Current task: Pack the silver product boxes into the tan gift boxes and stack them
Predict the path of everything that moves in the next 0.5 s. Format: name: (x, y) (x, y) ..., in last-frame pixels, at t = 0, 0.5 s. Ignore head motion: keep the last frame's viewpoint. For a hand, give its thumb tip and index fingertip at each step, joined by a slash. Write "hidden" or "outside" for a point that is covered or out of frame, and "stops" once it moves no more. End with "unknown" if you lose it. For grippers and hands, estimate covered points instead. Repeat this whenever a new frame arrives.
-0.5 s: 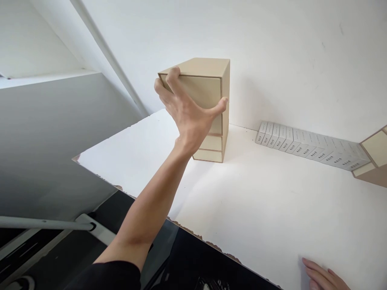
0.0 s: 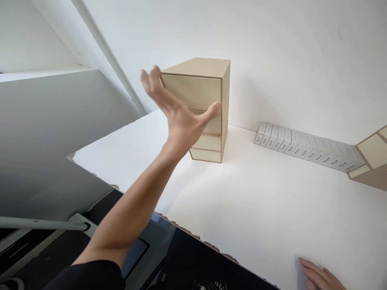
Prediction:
left hand: (218, 108)/(163, 66) (180, 132)/(195, 140)

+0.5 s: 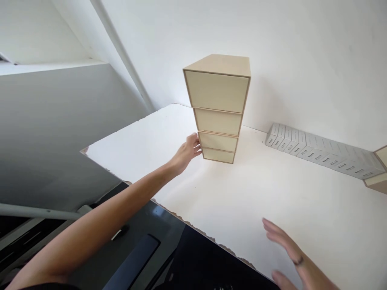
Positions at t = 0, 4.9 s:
left hand: (196, 130)/(208, 139) (219, 207)/(222, 201)

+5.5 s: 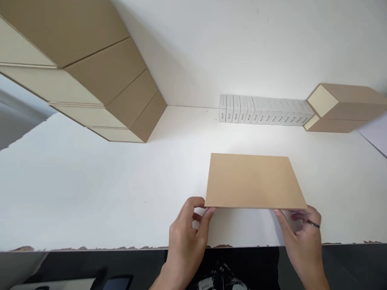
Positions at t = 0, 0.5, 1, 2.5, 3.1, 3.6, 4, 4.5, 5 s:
tan gift box: (254, 182) (257, 184) (265, 174) (258, 213) (255, 206) (255, 206) (250, 205) stops
silver product box: (236, 109) (236, 109) (236, 109) (236, 109) (236, 109) (236, 109) (236, 109) (233, 101) (235, 102)
silver product box: (230, 109) (230, 109) (230, 109) (230, 109) (230, 109) (230, 109) (230, 109) (228, 98) hidden
left hand: (210, 205)/(208, 208) (218, 209)/(214, 221) (179, 204)/(187, 213) (194, 237)/(207, 235) (217, 237)/(212, 246) (232, 115)/(222, 102) (246, 110)/(222, 92) (236, 109)/(215, 92) (240, 102)/(218, 95)
right hand: (278, 210)/(292, 208) (283, 212)/(293, 208) (329, 225)/(315, 191) (376, 198)/(316, 194) (304, 208)/(291, 194) (313, 211)/(288, 193) (304, 210)/(286, 194) stops

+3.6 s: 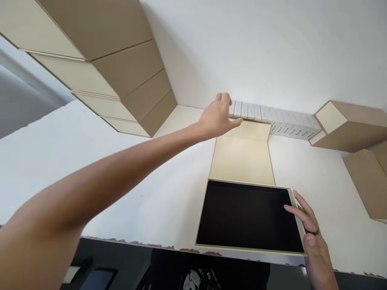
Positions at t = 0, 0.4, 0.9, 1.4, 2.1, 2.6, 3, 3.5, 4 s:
silver product box: (251, 112) (251, 112) (249, 111) (250, 112) (250, 111) (233, 107) (191, 141) (192, 135) (194, 136)
silver product box: (244, 110) (244, 110) (241, 108) (243, 109) (244, 112) (218, 119) (186, 128) (188, 120) (192, 119)
silver product box: (238, 110) (238, 110) (236, 105) hidden hidden hidden (184, 121) (189, 114) (193, 113)
silver product box: (232, 109) hidden hidden hidden hidden hidden (181, 115) (187, 108) (192, 109)
left hand: (238, 121)/(230, 108) (253, 118)/(232, 98) (243, 116)/(225, 97) (248, 109)/(228, 100) (249, 120)/(232, 100) (233, 115)/(214, 97) (193, 155)/(173, 121) (196, 140)/(181, 110) (196, 136)/(195, 103)
right hand: (311, 231)/(286, 208) (301, 228)/(284, 208) (300, 226)/(284, 209) (300, 228)/(283, 208) (299, 228)/(284, 209) (297, 227)/(285, 207) (299, 228)/(288, 209) stops

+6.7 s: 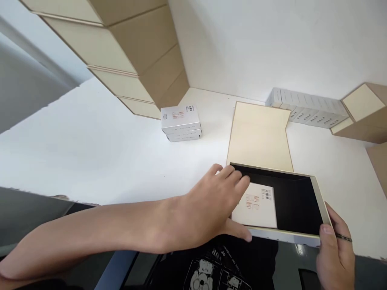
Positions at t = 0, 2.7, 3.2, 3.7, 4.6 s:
tan gift box: (278, 201) hidden hidden (276, 200) (267, 200)
silver product box: (183, 132) (194, 125) (236, 164) (288, 212) (284, 210)
left hand: (249, 242)/(238, 194) (197, 128)/(196, 117) (314, 238)/(306, 203) (286, 263)/(270, 201) (273, 242)/(256, 208)

